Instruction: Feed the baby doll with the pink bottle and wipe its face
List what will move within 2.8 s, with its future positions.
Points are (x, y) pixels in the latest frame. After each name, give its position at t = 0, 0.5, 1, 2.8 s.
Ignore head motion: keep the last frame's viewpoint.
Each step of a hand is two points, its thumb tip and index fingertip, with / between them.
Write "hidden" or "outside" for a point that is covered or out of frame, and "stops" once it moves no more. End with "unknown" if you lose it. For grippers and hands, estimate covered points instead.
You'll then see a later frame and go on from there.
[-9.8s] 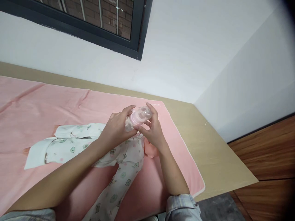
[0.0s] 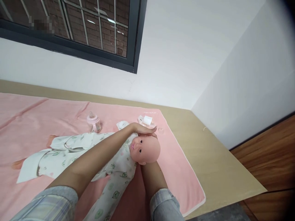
baby doll in white printed pajamas: (110, 161) (105, 159) (102, 157) (103, 157)
left hand: (160, 129)/(157, 146) (153, 121)/(154, 123) (91, 117)/(90, 112) (102, 122)/(101, 111)

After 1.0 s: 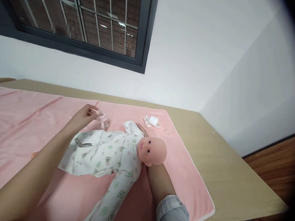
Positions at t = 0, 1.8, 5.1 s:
pink baby bottle with handles: (102, 120) (103, 117) (123, 142)
left hand: (100, 115)/(99, 110) (110, 120)/(110, 109) (117, 146)/(127, 135)
right hand: (125, 136)/(130, 132) (133, 136)/(139, 139) unknown

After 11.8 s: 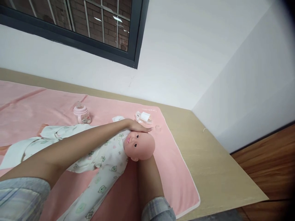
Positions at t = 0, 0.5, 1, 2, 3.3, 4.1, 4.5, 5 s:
baby doll in white printed pajamas: (98, 155) (100, 156) (99, 151) (95, 140) stops
small white folded wipe: (145, 117) (145, 117) (145, 117) (136, 118) (131, 138) (132, 145) (131, 142) (131, 139)
left hand: (150, 133)/(149, 132) (156, 135)/(154, 138) unknown

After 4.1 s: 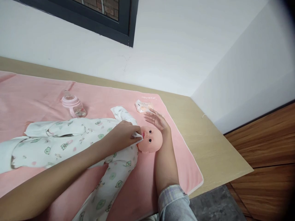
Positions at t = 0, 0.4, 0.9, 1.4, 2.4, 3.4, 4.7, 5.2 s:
small white folded wipe: (138, 136) (136, 134) (136, 130) (138, 130) (140, 133) (137, 134) (137, 131) (139, 132)
left hand: (138, 137)/(137, 139) (137, 135)/(136, 137) (139, 131)/(141, 133) (138, 130)/(141, 132) (141, 135)/(145, 136) (140, 137)/(141, 138) (138, 132)/(140, 133) (135, 131)/(142, 132)

